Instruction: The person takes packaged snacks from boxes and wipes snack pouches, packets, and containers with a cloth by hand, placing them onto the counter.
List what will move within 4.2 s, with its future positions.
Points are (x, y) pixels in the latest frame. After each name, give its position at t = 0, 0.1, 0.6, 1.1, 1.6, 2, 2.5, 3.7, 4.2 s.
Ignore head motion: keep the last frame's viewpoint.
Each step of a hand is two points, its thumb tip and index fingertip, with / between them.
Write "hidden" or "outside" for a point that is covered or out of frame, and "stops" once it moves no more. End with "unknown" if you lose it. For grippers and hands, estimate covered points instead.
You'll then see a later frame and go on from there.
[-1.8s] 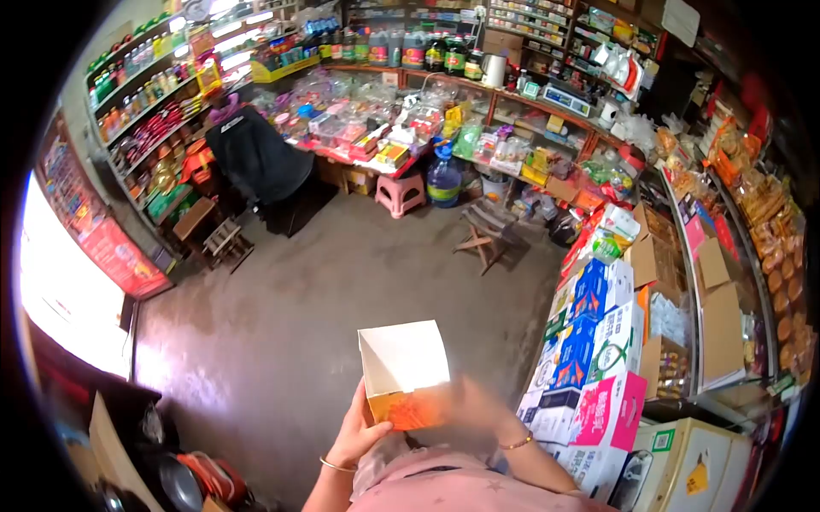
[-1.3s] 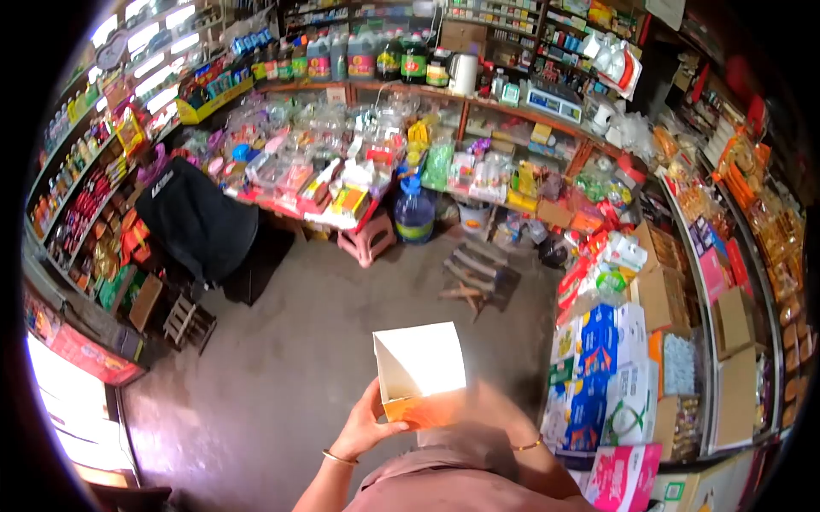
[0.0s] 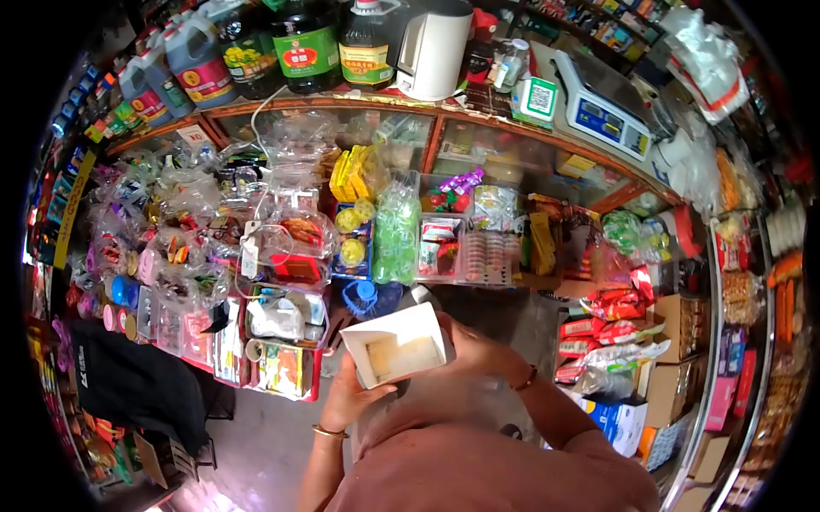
orange and white cardboard display box: (395, 346) (414, 299) (485, 243) (498, 246) stops
thick stack of yellow snack pouches: (542, 243) (542, 243) (542, 243) (541, 236) (550, 246) (544, 278) (490, 312) (460, 313) (458, 315)
left hand: (394, 390)/(368, 341) (407, 340)/(387, 299) (466, 256)/(463, 225) (482, 269)/(465, 241) (516, 286)/(516, 274) (541, 290)/(528, 268) (472, 316)/(475, 307) (435, 325)/(439, 316) (438, 328)/(436, 318)
right hand: (431, 374)/(427, 318) (441, 326)/(431, 287) (498, 266)/(499, 247) (532, 242)/(538, 228) (562, 241)/(561, 239) (554, 273)/(549, 268) (504, 293)/(495, 291) (473, 304)/(468, 300) (474, 302)/(470, 299)

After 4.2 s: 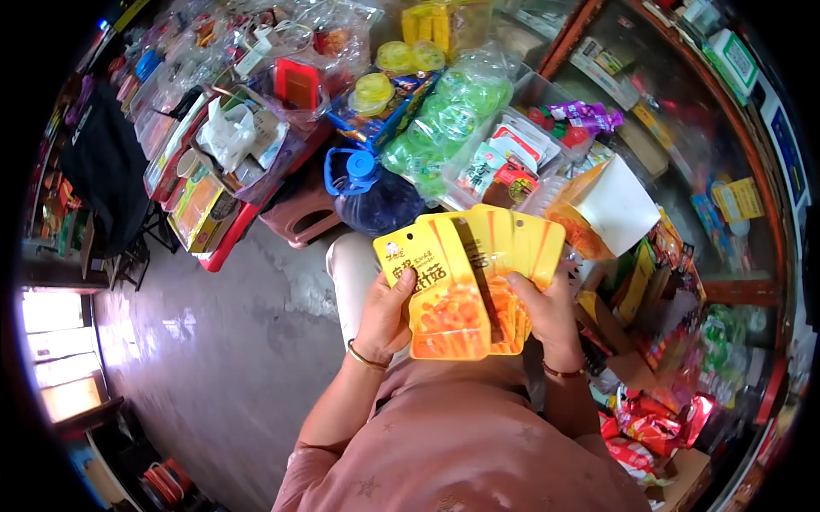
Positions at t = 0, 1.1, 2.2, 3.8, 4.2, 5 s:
thick stack of yellow snack pouches: (464, 282) (519, 291) (471, 342) hidden (353, 289) (360, 257)
gray-purple cloth: hidden (656, 323) (453, 257) (375, 303) (453, 210) (405, 212)
left hand: (407, 271)/(419, 254) (493, 287)/(501, 272) (453, 353)/(466, 326) (395, 316)/(402, 298) (339, 322)/(359, 315) (336, 255)/(349, 237)
right hand: (511, 273)/(507, 261) (678, 331)/(691, 327) (488, 220)/(499, 249) (390, 309)/(373, 275) (456, 211)/(436, 213) (413, 279)/(404, 247)

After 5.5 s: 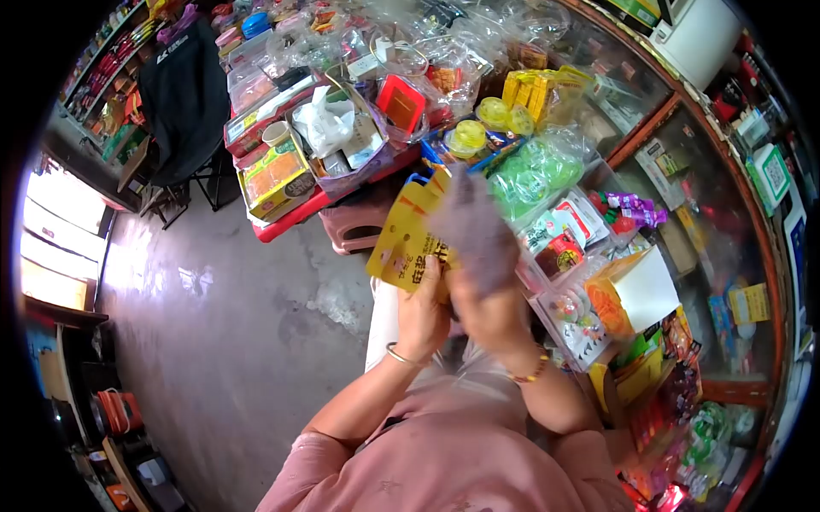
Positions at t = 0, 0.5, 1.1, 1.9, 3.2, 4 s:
thick stack of yellow snack pouches: (413, 237) (434, 243) (454, 306) (442, 302) (586, 344) (613, 364)
gray-purple cloth: (474, 233) (525, 256) (472, 250) (519, 250) hidden (676, 404)
left hand: (429, 260)/(426, 241) (422, 248)/(423, 229) (432, 285)/(442, 275) (432, 306)/(443, 287) (569, 336)/(573, 322) (577, 377)/(585, 349)
right hand: (467, 267)/(479, 224) (512, 254)/(508, 231) (544, 215)/(499, 208) (520, 239)/(496, 240) (666, 388)/(674, 379) (620, 374)/(613, 375)

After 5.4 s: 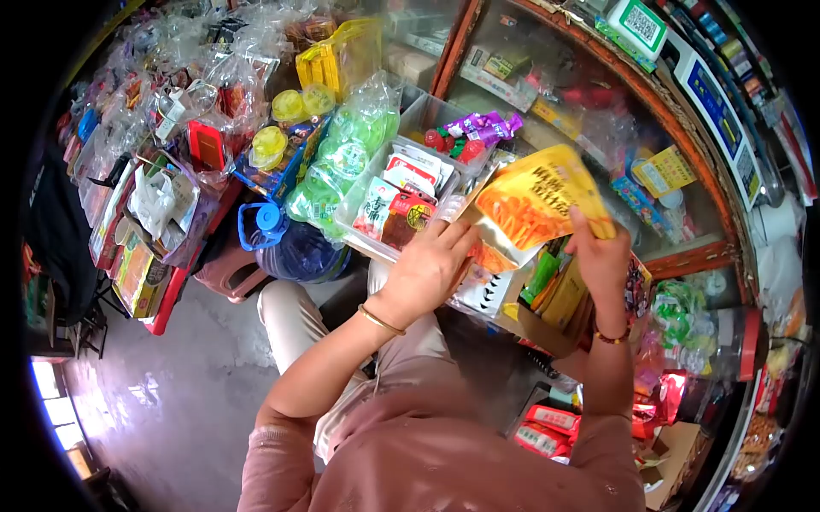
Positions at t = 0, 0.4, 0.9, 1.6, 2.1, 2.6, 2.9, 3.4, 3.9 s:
thick stack of yellow snack pouches: (541, 201) (520, 212) stops
small bunch of yellow snack pouches: (566, 294) (566, 294) (566, 294) (569, 292) (593, 298) (566, 362) (508, 357) (454, 350) (376, 387)
gray-purple cloth: (615, 316) (615, 316) (615, 316) (615, 316) (615, 316) (615, 316) (605, 311) (578, 331) (363, 339)
left hand: (468, 262)/(475, 228) (476, 256)/(481, 231) (486, 253)/(501, 229) (472, 256)/(485, 244) (497, 282)/(509, 251) (532, 380)/(552, 356) (493, 368)/(508, 342) (449, 356)/(455, 332) (371, 399)/(380, 381)
right hand: (572, 211)/(569, 218) (543, 214)/(559, 195) (586, 221)/(592, 207) (576, 277)/(587, 257) (617, 298)/(618, 291) (586, 356)/(588, 342) (596, 320)/(615, 293) (573, 350)/(592, 327) (377, 338)/(378, 330)

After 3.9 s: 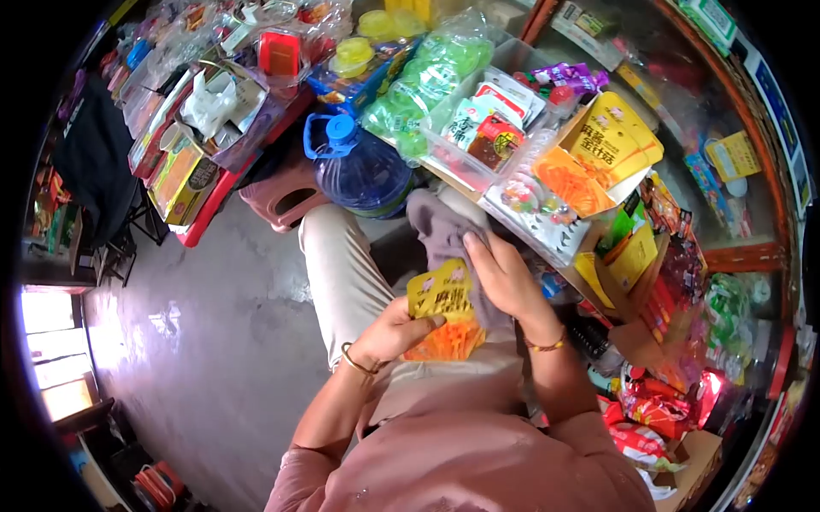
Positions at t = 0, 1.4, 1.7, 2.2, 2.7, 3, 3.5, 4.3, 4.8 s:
small bunch of yellow snack pouches: (443, 312) (439, 327) (442, 357) (407, 274) (413, 240) (356, 254) (613, 85) (611, 141) (611, 141)
gray-purple cloth: (451, 241) (437, 241) (387, 280) (425, 210) (514, 248) (403, 277) (560, 316) (654, 310) (651, 289)
left hand: (439, 324)/(451, 304) (436, 325)/(449, 314) (430, 304)/(436, 285) (387, 254)/(400, 234) (371, 222)/(401, 212) (357, 224)/(370, 203) (594, 49)/(593, 49) (625, 135)/(639, 117) (619, 202)/(637, 191)
right hand: (468, 241)/(465, 238) (469, 235)/(470, 221) (421, 300)/(425, 271) (438, 244)/(428, 201) (485, 234)/(484, 196) (415, 299)/(400, 259) (563, 320)/(560, 305) (661, 268)/(666, 259) (664, 264)/(670, 257)

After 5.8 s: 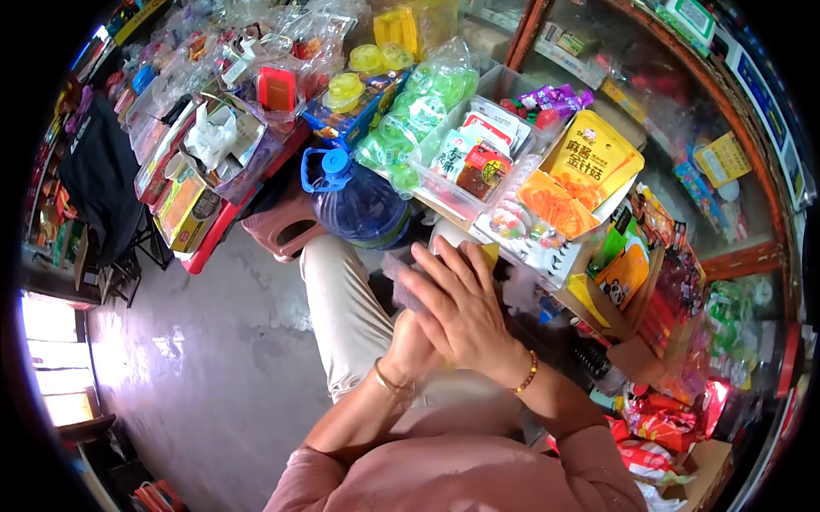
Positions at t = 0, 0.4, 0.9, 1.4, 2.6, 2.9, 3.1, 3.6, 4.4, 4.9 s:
single yellow snack pouch: (484, 260) (464, 268) (425, 315) (407, 295) (437, 240) (423, 331) (429, 318) (385, 237) (611, 165) (627, 171)
gray-purple cloth: (407, 284) (381, 272) (475, 266) (469, 267) (363, 281) (389, 261) (489, 298) (398, 259) (620, 349) (628, 301)
left hand: (420, 281)/(450, 260) (410, 290)/(441, 277) (394, 285)/(427, 262) (361, 271)/(401, 256) (383, 287)/(410, 262) (398, 295)/(439, 290) (372, 300)/(416, 287) (348, 257)/(385, 224) (605, 142)/(609, 130) (598, 213)/(633, 198)
right hand: (422, 312)/(415, 267) (414, 281)/(402, 259) (480, 247)/(471, 220) (474, 217)/(451, 227) (375, 305)/(364, 271) (397, 255)/(409, 256) (449, 237)/(458, 245) (437, 299)/(430, 264) (648, 332)/(640, 323) (623, 267)/(635, 284)

